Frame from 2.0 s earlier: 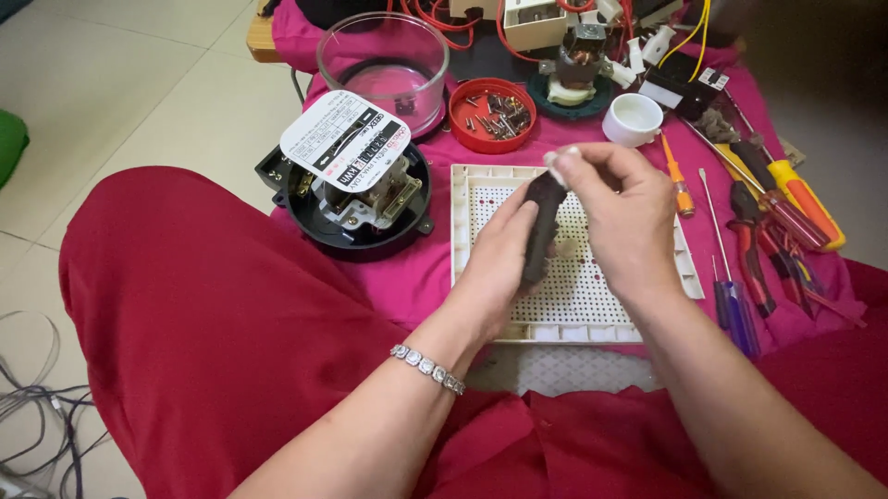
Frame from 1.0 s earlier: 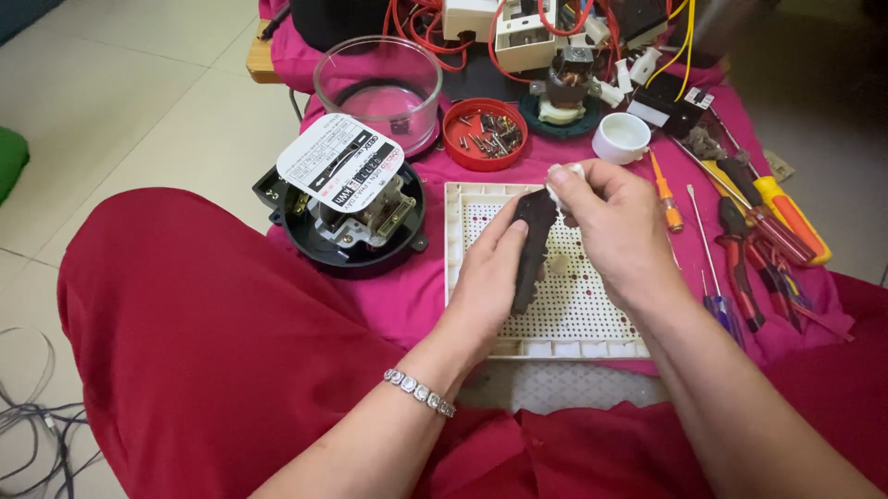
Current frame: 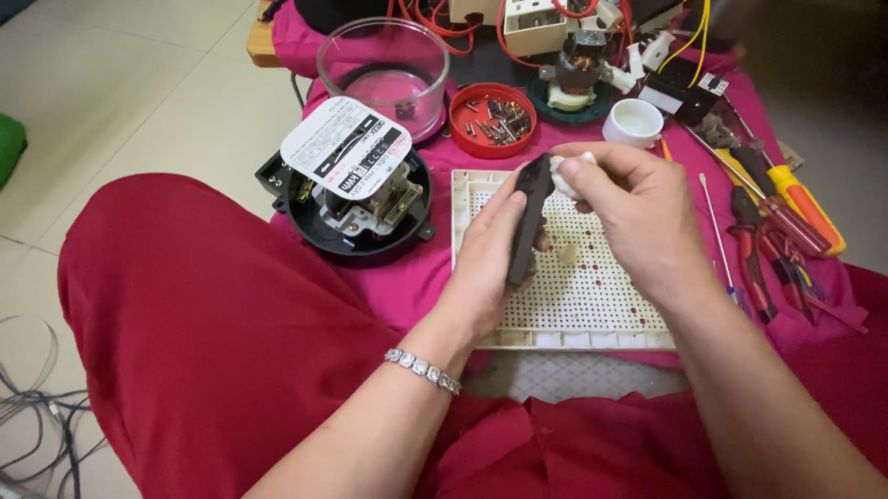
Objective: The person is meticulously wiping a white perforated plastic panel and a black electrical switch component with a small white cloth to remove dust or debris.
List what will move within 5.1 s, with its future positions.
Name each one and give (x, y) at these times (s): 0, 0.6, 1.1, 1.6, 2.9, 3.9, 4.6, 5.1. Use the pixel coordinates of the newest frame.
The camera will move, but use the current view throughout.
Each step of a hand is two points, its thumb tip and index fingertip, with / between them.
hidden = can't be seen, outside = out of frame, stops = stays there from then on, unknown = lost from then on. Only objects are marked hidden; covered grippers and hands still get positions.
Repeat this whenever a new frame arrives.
black rectangular switch component: (529, 218) (539, 228) (541, 230) (541, 229) (533, 230) (535, 235) (532, 242) (527, 237)
small white cloth: (566, 173) (612, 174) (613, 174) (624, 159) (556, 187) (552, 203) (549, 196) (547, 197)
left hand: (516, 192)/(520, 164) (533, 202)/(540, 173) (531, 210)/(542, 178) (533, 210)/(546, 179) (518, 210)/(520, 184) (521, 220)/(531, 189) (524, 222)/(530, 212) (521, 227)/(532, 215)
right hand: (566, 166)/(562, 154) (583, 180)/(578, 168) (588, 181)/(575, 176) (600, 165)/(604, 158) (568, 198)/(556, 172) (565, 214)/(560, 189) (558, 203)/(556, 181) (558, 207)/(553, 185)

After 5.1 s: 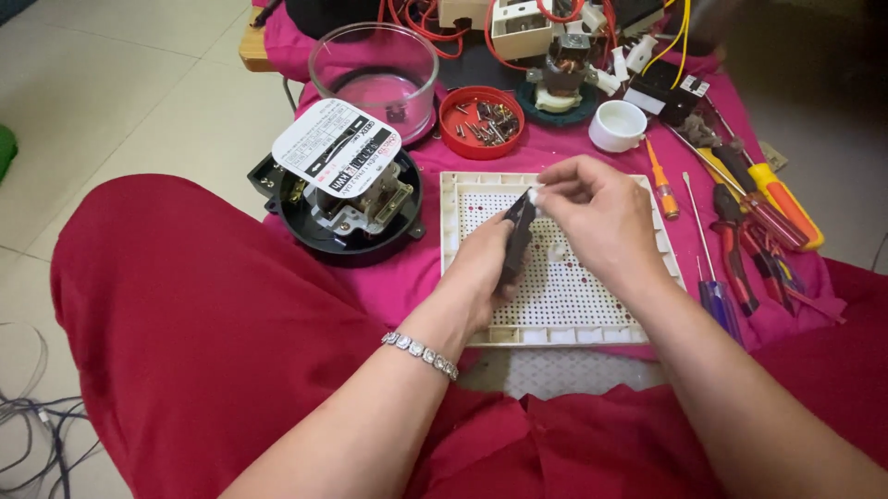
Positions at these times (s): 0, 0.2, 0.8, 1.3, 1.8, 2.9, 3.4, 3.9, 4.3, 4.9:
black rectangular switch component: (516, 236) (513, 230) (510, 245) (496, 220) (522, 229) (515, 222) (522, 227) (517, 229) (518, 227) (503, 218)
small white cloth: (534, 195) (512, 250) (512, 225) (568, 219) (564, 188) (551, 197) (549, 199) (539, 216) (555, 198) (526, 231)
left hand: (509, 225)/(520, 214) (507, 220)/(513, 211) (502, 224)/(508, 213) (485, 161)/(515, 213) (501, 191)/(546, 195) (475, 175)/(519, 192) (491, 180)/(525, 204) (499, 184)/(525, 208) (484, 176)/(523, 196) (468, 177)/(504, 187)
right hand: (545, 206)/(540, 184) (523, 254)/(512, 236) (525, 229)/(513, 210) (580, 215)/(579, 181) (578, 198)/(573, 181) (557, 204)/(560, 195) (559, 198)/(561, 188) (548, 218)/(548, 212) (559, 195)/(560, 189) (533, 228)/(532, 223)

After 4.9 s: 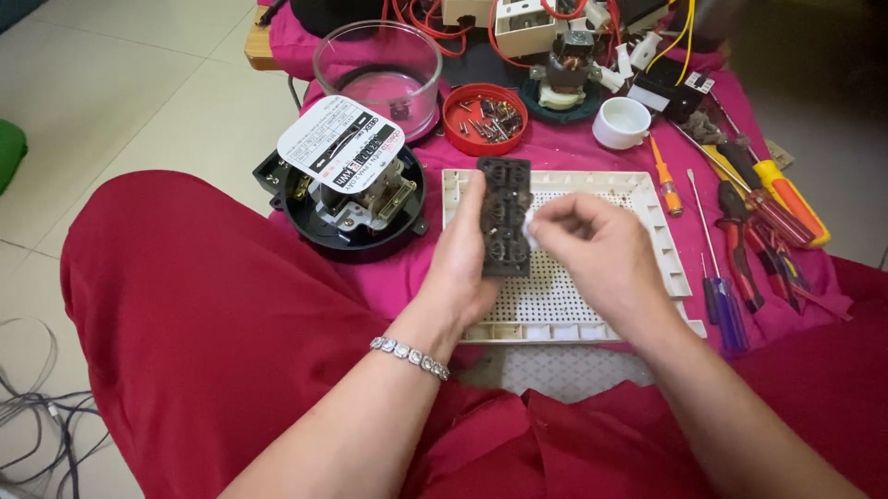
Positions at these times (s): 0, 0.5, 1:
small white cloth: (529, 229) (525, 239) (534, 253)
left hand: (470, 175)/(506, 185) (475, 170)/(510, 187) (494, 168)/(519, 197)
right hand: (535, 227)/(535, 221) (534, 238)/(532, 236) (528, 243)/(534, 245)

